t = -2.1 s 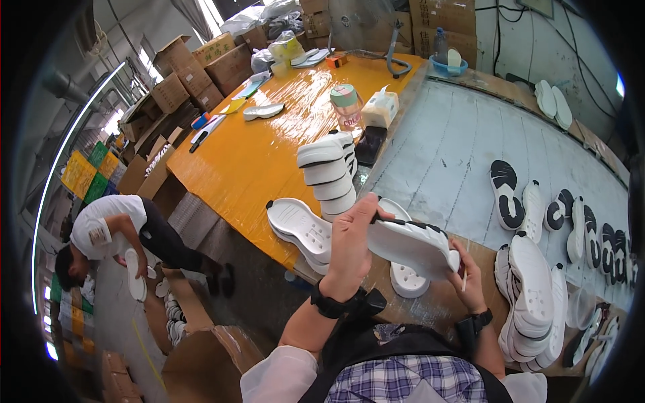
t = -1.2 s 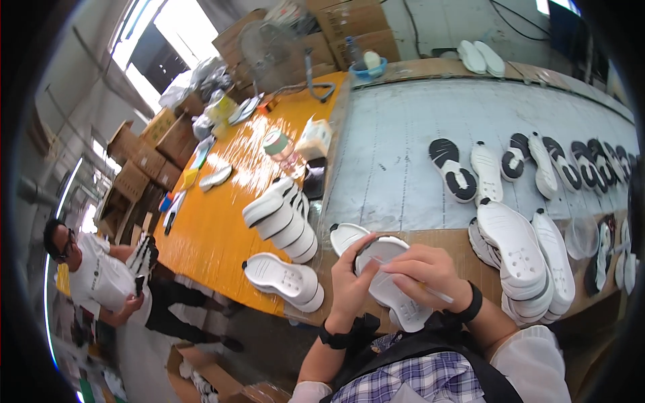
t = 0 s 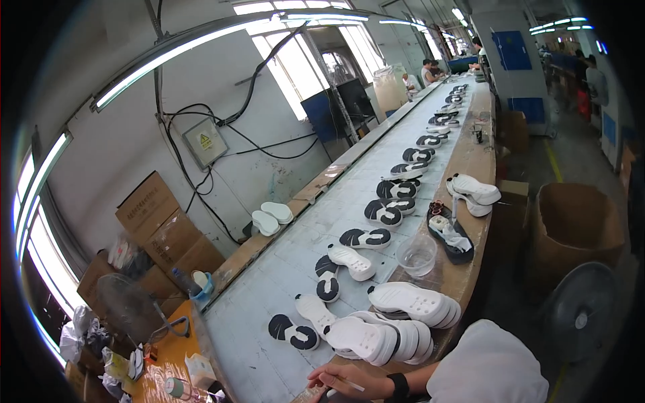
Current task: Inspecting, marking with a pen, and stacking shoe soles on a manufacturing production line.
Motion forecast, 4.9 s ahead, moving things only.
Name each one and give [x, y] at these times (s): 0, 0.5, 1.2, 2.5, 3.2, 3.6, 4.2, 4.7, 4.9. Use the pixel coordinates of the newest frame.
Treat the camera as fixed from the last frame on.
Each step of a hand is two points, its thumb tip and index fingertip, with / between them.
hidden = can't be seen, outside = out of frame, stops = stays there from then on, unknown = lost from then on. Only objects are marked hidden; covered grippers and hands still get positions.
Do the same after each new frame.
white shoe sole with black tread: hidden hidden hidden hidden [317, 396] [274, 367] [278, 377] [296, 379] [296, 379]
thin white marking pen: [351, 384] [361, 396] [316, 384] hidden hidden hidden hidden hidden hidden
left hand: outside/[320, 396] [349, 402]/[348, 400] [347, 401]/[345, 400] [361, 397]/[356, 394] [341, 402]/[335, 396] [291, 388]/[282, 381] [287, 394]/[289, 389] [307, 394]/[308, 389] [306, 393]/[308, 389]
right hand: [319, 379]/[311, 378] outside/[323, 399] outside/[323, 402] [259, 330]/[264, 332] [294, 371]/[285, 351] [289, 368]/[286, 358] [289, 368]/[282, 359] [288, 373]/[285, 360] [287, 374]/[285, 360]

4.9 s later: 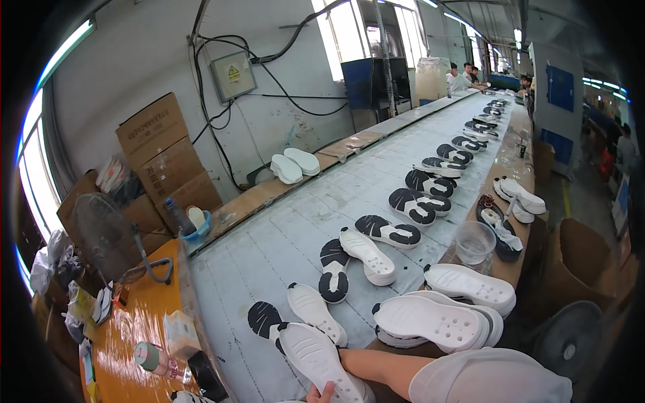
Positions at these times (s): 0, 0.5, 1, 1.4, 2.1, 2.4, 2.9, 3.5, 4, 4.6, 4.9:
white shoe sole with black tread: [321, 365] [306, 378] outside outside outside stops
white shoe sole with black tread: [266, 321] [270, 318] [305, 399] outside outside outside outside outside outside outside hidden
white shoe sole with black tread: [315, 313] [315, 313] [315, 313] [315, 313] [315, 313] [315, 313] [315, 313] [297, 343] outside outside outside
thin white marking pen: hidden hidden hidden hidden [432, 380] [423, 391] outside outside outside outside outside
left hand: [333, 384]/[330, 378] outside/[317, 393] outside outside outside outside outside outside outside outside outside
right hand: [294, 351]/[292, 334] [285, 350]/[285, 331] [327, 354]/[318, 349] [377, 376]/[344, 380] [410, 401]/[385, 389] outside/[375, 396] outside [316, 358]/[315, 345] outside outside outside

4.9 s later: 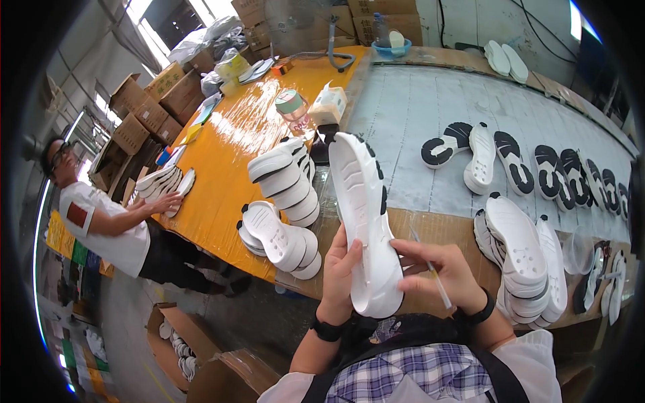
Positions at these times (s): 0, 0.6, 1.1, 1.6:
white shoe sole with black tread: [445, 145] [448, 138] [412, 146] [373, 228]
left hand: [362, 240]/[357, 214] [366, 244]/[351, 222] [339, 193]/[322, 177] [272, 200]/[326, 180]
right hand: [399, 280]/[395, 236] [412, 162]/[430, 140] [473, 167]/[464, 153] [439, 230]/[441, 194]

